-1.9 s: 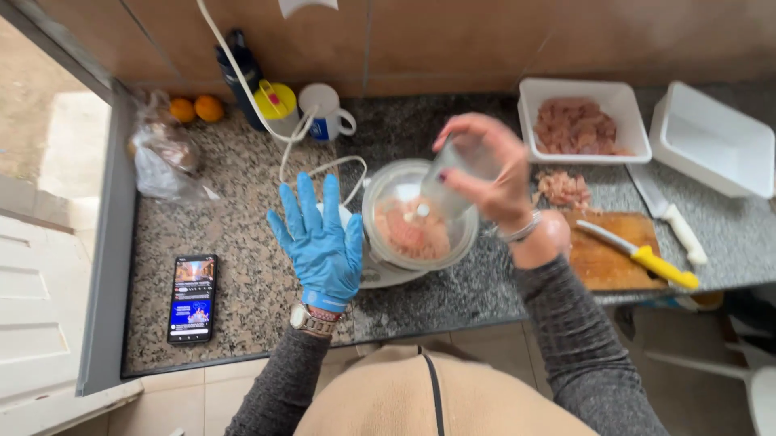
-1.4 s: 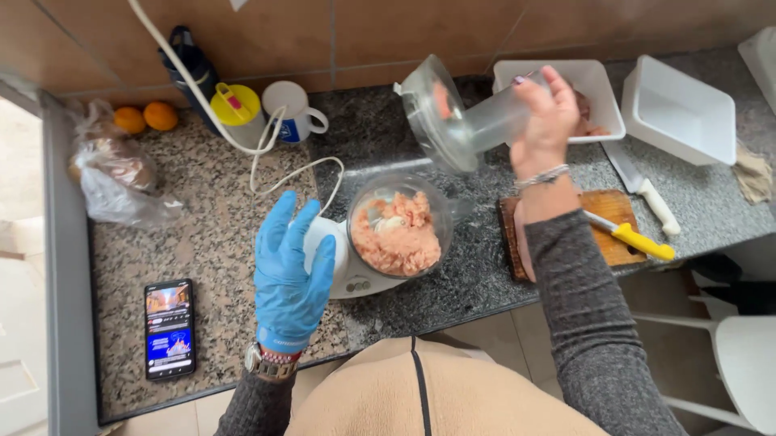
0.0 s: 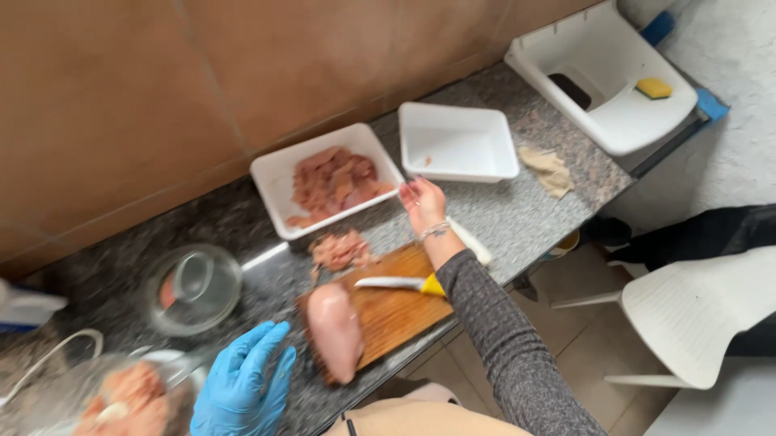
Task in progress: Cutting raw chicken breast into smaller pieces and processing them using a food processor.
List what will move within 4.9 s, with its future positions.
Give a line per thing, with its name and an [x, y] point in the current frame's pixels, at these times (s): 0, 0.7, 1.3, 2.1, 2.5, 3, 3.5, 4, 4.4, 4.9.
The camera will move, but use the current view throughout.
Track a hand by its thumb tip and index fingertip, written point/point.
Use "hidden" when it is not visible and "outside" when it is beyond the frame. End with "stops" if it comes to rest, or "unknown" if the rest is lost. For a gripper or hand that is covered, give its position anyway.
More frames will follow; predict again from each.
white plastic tray: [458, 143] [469, 120] [399, 176] [416, 168] [342, 224] [285, 263] [296, 258] [291, 259] [293, 271] [299, 257]
clump of minced chicken: hidden hidden hidden hidden hidden hidden outside [78, 378] [271, 301] [281, 280]
left hand: [290, 355]/[282, 331] [384, 269]/[381, 245] [388, 227]/[383, 227] [298, 238]/[298, 237] [146, 372]/[104, 381] [171, 382]/[127, 413] [120, 429]/outside [67, 335]/[115, 338] [256, 284]/[247, 289] [126, 406]/[78, 432]
right hand: [419, 178]/[417, 176] [465, 174]/[473, 160] [438, 218]/[435, 200] [449, 203]/[452, 191] [396, 240]/[394, 226] [343, 279]/[346, 268] [350, 272]/[352, 261] [345, 270]/[347, 260] [351, 276]/[351, 263] [356, 266]/[345, 245]

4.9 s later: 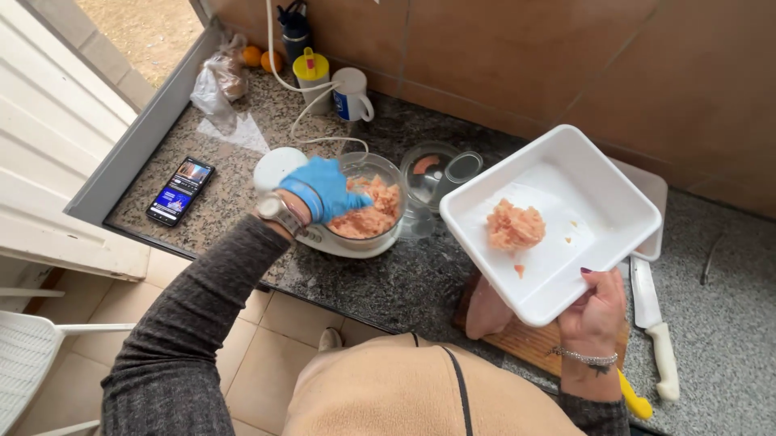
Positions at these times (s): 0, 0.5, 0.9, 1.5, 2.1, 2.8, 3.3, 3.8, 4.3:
white plastic tray: [552, 224] [529, 230] [527, 234] [518, 236] [513, 237] [518, 230] [526, 234] [521, 234] [529, 229]
clump of minced chicken: [515, 226] [496, 236] [496, 240] [487, 245] [482, 245] [485, 239] [493, 245] stops
clump of minced chicken: hidden hidden hidden hidden [371, 224] [465, 198] [486, 206] stops
left hand: [370, 205]/[332, 195] [364, 255]/[334, 207] [357, 254]/[355, 195] [350, 258]/[377, 205] [343, 254]/[371, 213] [512, 151]/[459, 190] [578, 158]/[544, 167] [477, 192]/[491, 182] [421, 167]/[379, 189]
right hand: [587, 271]/[593, 249] [573, 278]/[581, 272] [572, 278]/[579, 268] [567, 276]/[572, 266] [561, 278]/[567, 267] [561, 274]/[566, 258] [568, 288]/[577, 266] [570, 286]/[574, 259] [575, 281]/[582, 257]

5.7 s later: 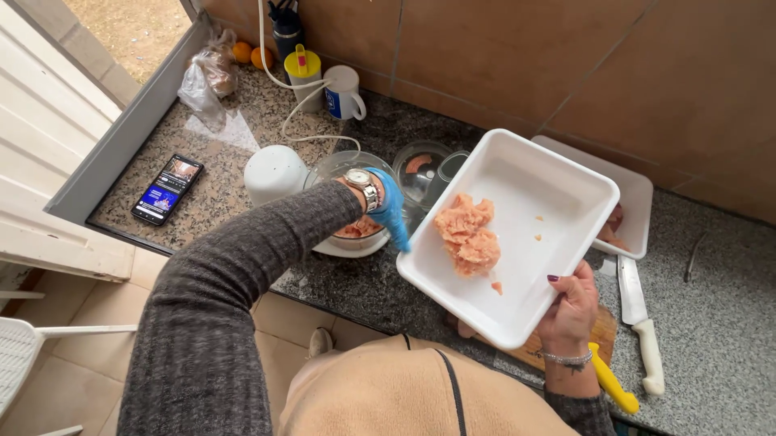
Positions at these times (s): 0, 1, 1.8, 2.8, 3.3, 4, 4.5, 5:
white plastic tray: [508, 237] [511, 246] [513, 238] [515, 244] [505, 259] [506, 267] stops
clump of minced chicken: [475, 251] [480, 260] [482, 251] [483, 257] [470, 271] [468, 278] stops
clump of minced chicken: [463, 218] [469, 226] [472, 218] [473, 222] [463, 235] [463, 242] stops
clump of minced chicken: hidden [362, 208] [383, 185] [525, 243] [512, 260] stops
left hand: [398, 250]/[377, 212] [375, 242]/[377, 202] [415, 175]/[382, 200] [381, 187]/[369, 190] [330, 248]/[316, 199] [327, 257]/[329, 223] [328, 260]/[370, 195] [335, 250]/[365, 217]
right hand: [556, 279]/[561, 260] [561, 284]/[565, 261] [561, 279]/[567, 260] [559, 290]/[564, 265] [544, 307]/[551, 275] [540, 317]/[550, 277] [542, 310]/[550, 273] [545, 313]/[551, 282]

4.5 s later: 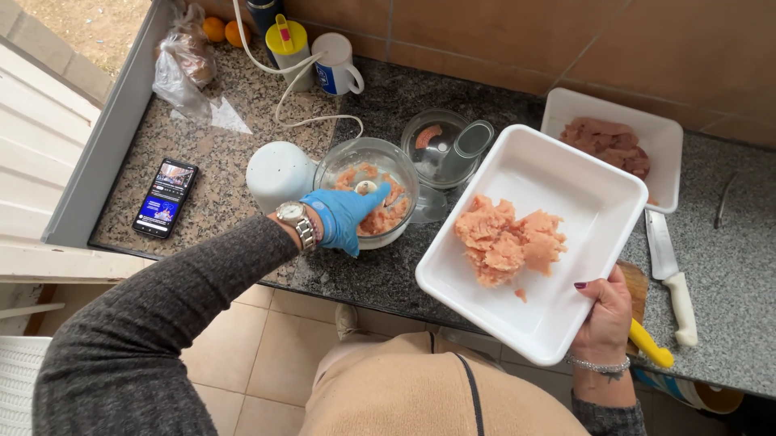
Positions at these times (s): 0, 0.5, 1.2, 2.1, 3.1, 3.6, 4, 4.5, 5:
white plastic tray: [532, 242] [534, 244] [530, 249] [515, 248] [529, 250] [520, 257] [521, 255] [514, 251] [516, 250]
clump of minced chicken: [496, 260] [498, 261] [496, 265] [488, 254] [495, 263] [483, 269] stops
clump of minced chicken: [484, 223] [487, 223] [484, 228] [476, 220] [482, 227] [474, 234] stops
clump of minced chicken: [541, 240] [543, 241] [540, 246] [534, 236] [535, 246] [526, 253] [528, 250] [523, 245] [526, 244]
left hand: [351, 260]/[385, 184] [356, 247]/[381, 207] [340, 245]/[381, 211] [580, 190]/[558, 177] [368, 179]/[369, 178] [359, 189]/[367, 183] [337, 201]/[341, 191] [326, 205]/[325, 196] [331, 212]/[334, 202]
right hand: [581, 287]/[587, 248] [584, 289]/[587, 256] [581, 290]/[586, 254] [578, 279]/[579, 244] [576, 293]/[581, 257] [564, 303]/[571, 266] [567, 298]/[571, 258] [564, 291]/[567, 255] [568, 289]/[570, 259]

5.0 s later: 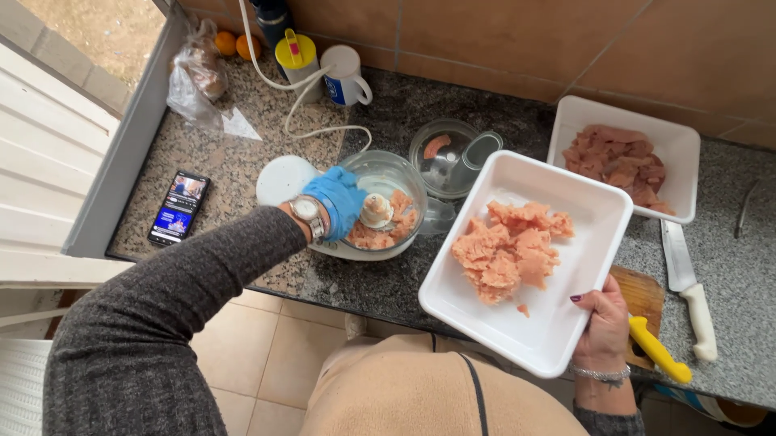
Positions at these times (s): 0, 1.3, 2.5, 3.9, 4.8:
white plastic tray: [526, 262] [523, 265] [513, 254] [533, 246] [538, 253]
left hand: [342, 222]/[344, 212] [363, 236]/[345, 228] [525, 225]/[522, 219] [407, 266]/[404, 231] [381, 289]/[358, 252]
right hand: [579, 302]/[581, 271] [579, 302]/[581, 273] [575, 286]/[578, 258] [590, 284]/[595, 251] [598, 294]/[598, 260]

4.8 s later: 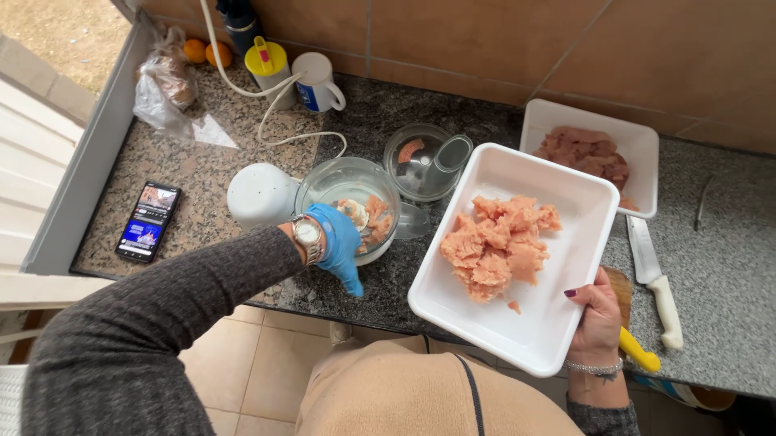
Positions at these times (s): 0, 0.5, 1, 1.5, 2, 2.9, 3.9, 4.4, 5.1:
white plastic tray: [514, 257] [512, 255] [504, 255] [505, 254] [501, 249] [529, 241] [510, 245] [507, 243] [509, 236]
clump of minced chicken: [485, 275] [482, 273] [477, 273] [478, 272] [474, 266] [494, 257] [479, 261] [476, 260] [479, 265]
clump of minced chicken: [466, 245] [462, 243] [455, 243] [455, 241] [452, 235] [479, 223] [462, 228] [458, 227] hidden
clump of minced chicken: [526, 258] [523, 255] [516, 254] [517, 252] [515, 247] [541, 241] [523, 246] [519, 244] hidden
left hand: [359, 296]/[335, 259] [326, 279]/[347, 234] [326, 300]/[356, 249] [321, 262]/[332, 251] [347, 257]/[349, 246] [385, 231]/[370, 222] [335, 292]/[316, 253] [337, 277]/[334, 247] [512, 257]/[529, 251]
right hand: [572, 296]/[572, 263] [568, 293]/[570, 259] [563, 293]/[564, 260] [562, 290]/[564, 260] [559, 284]/[562, 252] [582, 285]/[582, 240] [567, 287]/[566, 249] [565, 284]/[565, 247] [572, 275]/[575, 241]

